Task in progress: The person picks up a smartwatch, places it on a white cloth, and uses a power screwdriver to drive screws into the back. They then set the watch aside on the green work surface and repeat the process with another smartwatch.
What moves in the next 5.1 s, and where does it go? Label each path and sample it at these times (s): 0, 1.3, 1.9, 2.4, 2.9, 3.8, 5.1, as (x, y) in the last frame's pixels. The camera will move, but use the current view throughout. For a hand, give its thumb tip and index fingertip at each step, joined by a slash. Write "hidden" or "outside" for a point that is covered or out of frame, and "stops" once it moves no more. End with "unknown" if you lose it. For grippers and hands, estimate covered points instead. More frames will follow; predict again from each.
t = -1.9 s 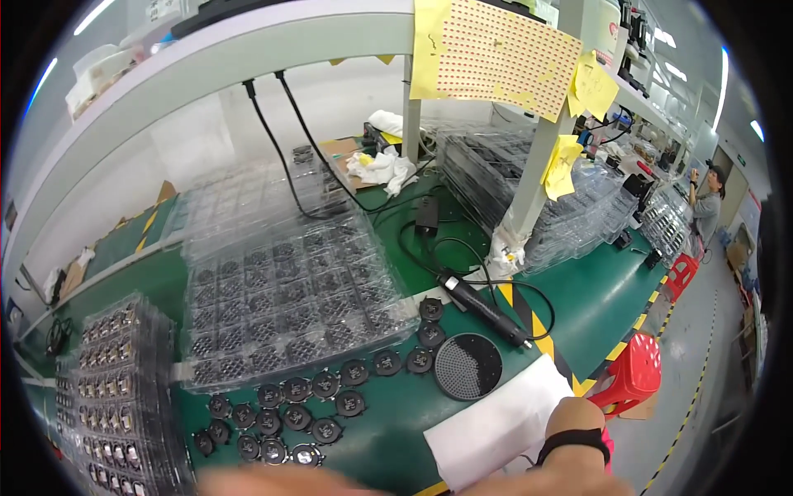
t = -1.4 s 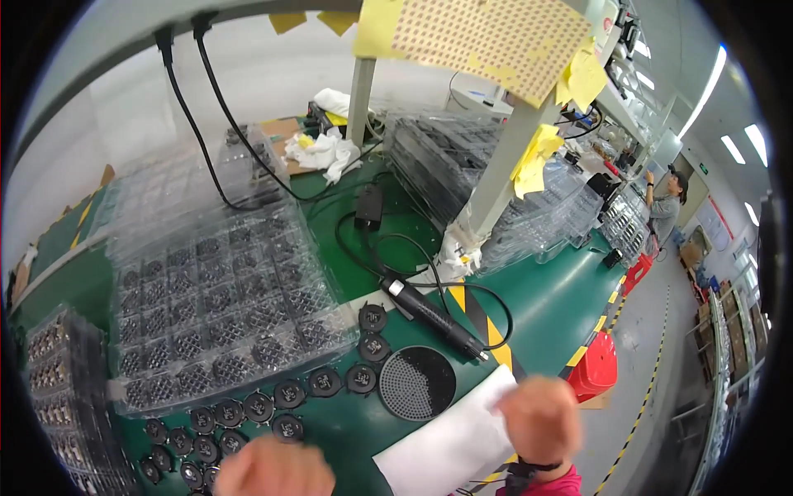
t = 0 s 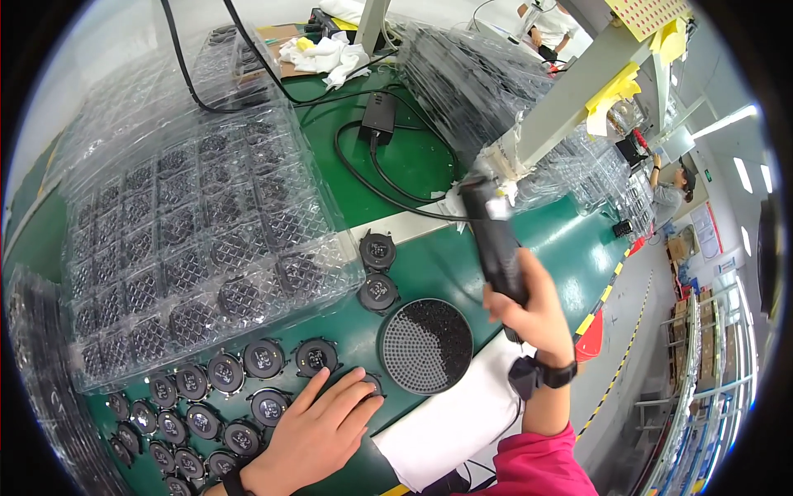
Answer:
black power screwdriver: (498, 254) (497, 368) (484, 361) (525, 367) (494, 386) (491, 415) (477, 396)
black round smartwatch: (368, 388) hidden (344, 327) stops
black round smartwatch: (316, 357) (316, 357) (338, 378) (352, 392) (351, 397) (354, 393) (359, 393)
left hand: (361, 430)/(377, 402) (367, 422)/(378, 401) (367, 446)/(373, 414) (385, 431)/(383, 405) (394, 433)/(383, 428) (403, 444)/(397, 430) (380, 433)/(390, 411)
right hand: (484, 298)/(495, 260) (554, 445)/(546, 323) (536, 438)/(530, 297) (605, 402)/(581, 295) (576, 415)/(550, 317) (554, 441)/(559, 393) (514, 428)/(545, 367)

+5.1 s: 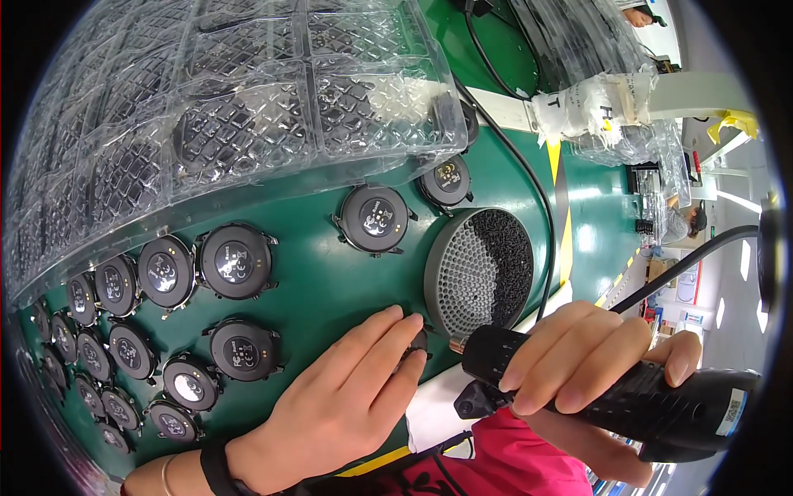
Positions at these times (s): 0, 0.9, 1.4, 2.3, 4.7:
black power screwdriver: (607, 387) (591, 402) (607, 398) (639, 345) (604, 386)
right hand: (642, 440)/(687, 368) (615, 455)/(659, 390) outside/(667, 368) (675, 429)/(681, 309) (639, 426)/(653, 374)

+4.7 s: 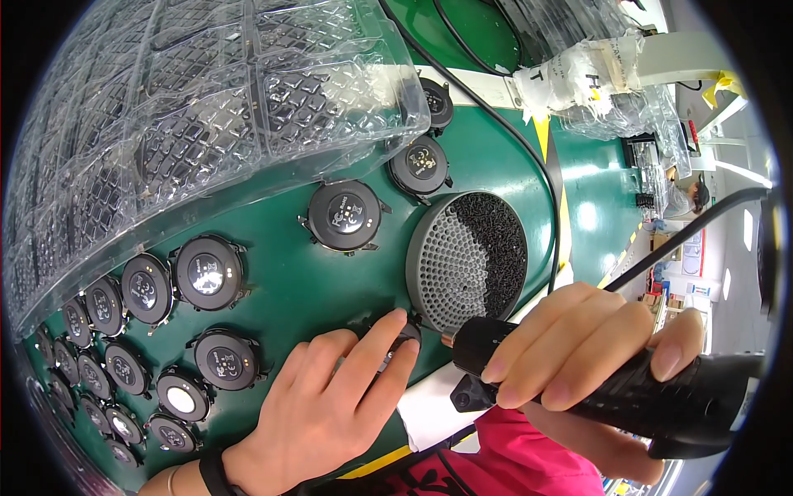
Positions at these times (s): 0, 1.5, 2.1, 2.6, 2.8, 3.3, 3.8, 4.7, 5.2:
black power screwdriver: (607, 382) (622, 359) (583, 405) (623, 343) (619, 327) (617, 338) (615, 371) (645, 314) (663, 301)
black round smartwatch: (390, 339) (394, 335) (394, 332) (383, 335) (384, 333) (382, 330) (388, 327) (368, 249) (356, 214)
black round smartwatch: (208, 273) (208, 273) (208, 273) (208, 273) (208, 273) (208, 273) (208, 273) (208, 273) (223, 266)
left hand: (375, 385)/(401, 348) (357, 372)/(397, 339) (376, 371)/(391, 337) (367, 368)/(398, 337) (361, 371)/(398, 337) (365, 369)/(387, 332) (369, 369)/(392, 333) (347, 306)/(367, 253) (243, 359)/(249, 289)
right hand: (648, 426)/(663, 368) (662, 477)/(702, 320) (600, 444)/(634, 379) (680, 447)/(694, 296) (686, 436)/(683, 257) (668, 454)/(673, 277) (653, 480)/(677, 321) (699, 382)/(682, 267) (681, 380)/(656, 248)

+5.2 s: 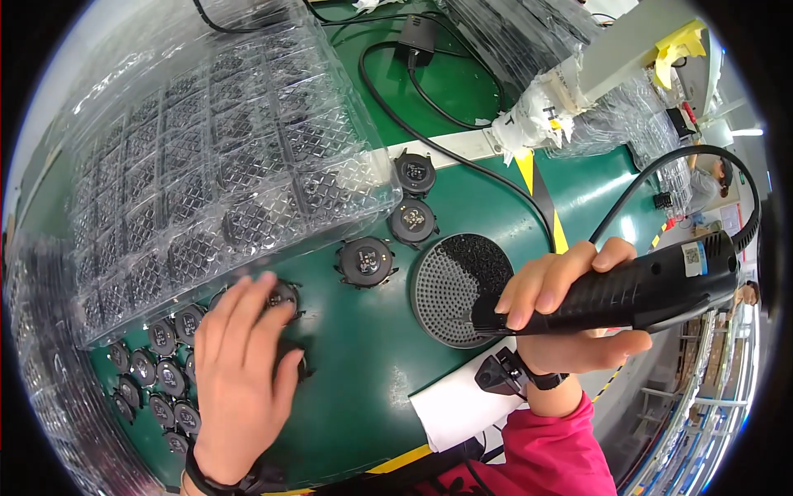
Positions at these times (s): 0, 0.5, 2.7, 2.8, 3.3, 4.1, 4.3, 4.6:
black power screwdriver: (610, 294) (599, 315) (569, 380) (566, 376) (549, 395) (599, 300) (598, 292) (598, 293)
black round smartwatch: (279, 301) (391, 358) (407, 357) (406, 356) (412, 355) (403, 368) stops
silver-rimmed round smartwatch: (226, 306) (333, 342) stops
left hand: (292, 364)/(297, 314) (377, 405)/(390, 363) (415, 385)/(418, 351) (411, 383)/(411, 330) (412, 382)/(417, 328) outside outside unknown
right hand: (647, 365)/(598, 250) (612, 417)/(569, 277) (595, 469)/(593, 351) (583, 472)/(589, 346) (550, 489)/(558, 363) (656, 347)/(587, 259) (654, 328)/(581, 252) (648, 331)/(578, 260)

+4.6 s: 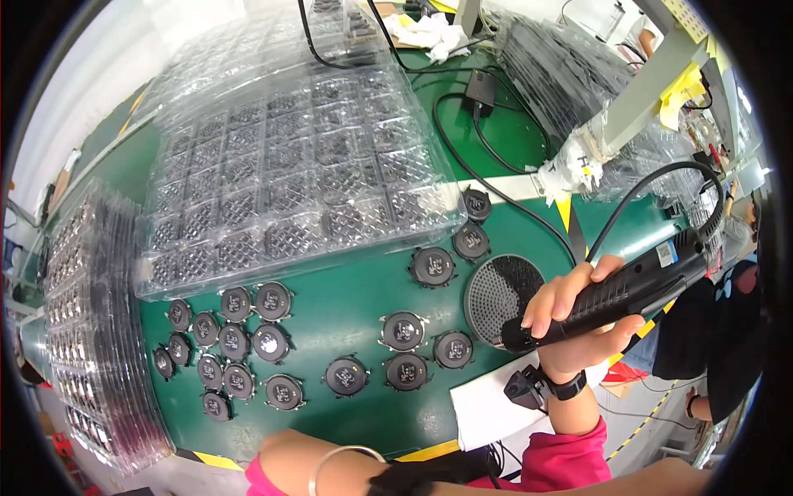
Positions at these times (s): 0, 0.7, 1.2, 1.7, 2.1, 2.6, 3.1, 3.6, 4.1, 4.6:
black power screwdriver: (607, 298) (603, 315) (596, 324) (587, 331) (578, 329) (583, 320) (585, 325) (578, 327) (583, 329) (581, 339)
left hand: outside/(562, 466) (470, 397)/(486, 366) (458, 379)/(469, 362) (460, 378)/(469, 354) (457, 378)/(468, 350) (456, 382)/(467, 352) (456, 378)/(467, 348) (456, 379)/(467, 346) (459, 377)/(459, 366) (461, 380)/(470, 342)
right hand: (648, 327)/(593, 274) (629, 365)/(579, 293) (648, 375)/(601, 290) (650, 377)/(606, 288) (636, 384)/(597, 290) (652, 347)/(596, 272) (648, 374)/(600, 279) (639, 379)/(594, 285) (654, 356)/(603, 279) (629, 402)/(607, 300)

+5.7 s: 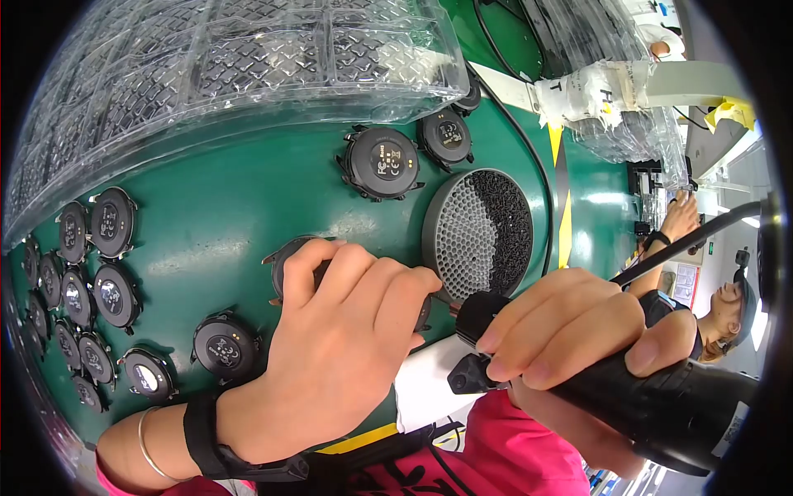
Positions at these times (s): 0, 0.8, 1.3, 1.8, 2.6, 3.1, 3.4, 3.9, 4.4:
black power screwdriver: (607, 378) (641, 304) (627, 304) (624, 300) (617, 306) (625, 310) (626, 303) (623, 306) (613, 346)
black round smartwatch: (406, 310) (407, 314) (405, 338) (405, 344) (405, 355) (400, 321) (412, 318) (414, 317) (408, 325)
left hand: (403, 340)/(424, 282) (398, 346)/(416, 303) (387, 340)/(408, 309) (363, 381)/(420, 353) (397, 391)/(454, 332) (388, 364)/(421, 327) (391, 349)/(414, 322) (395, 346)/(415, 321) (383, 359)/(424, 325)
right hand: (601, 406)/(646, 352) (698, 395)/(682, 257) (689, 403)/(682, 261) (694, 395)/(681, 252) (689, 423)/(701, 264) (662, 450)/(704, 280) (666, 446)/(698, 268) (672, 441)/(700, 266) (680, 418)/(702, 312)

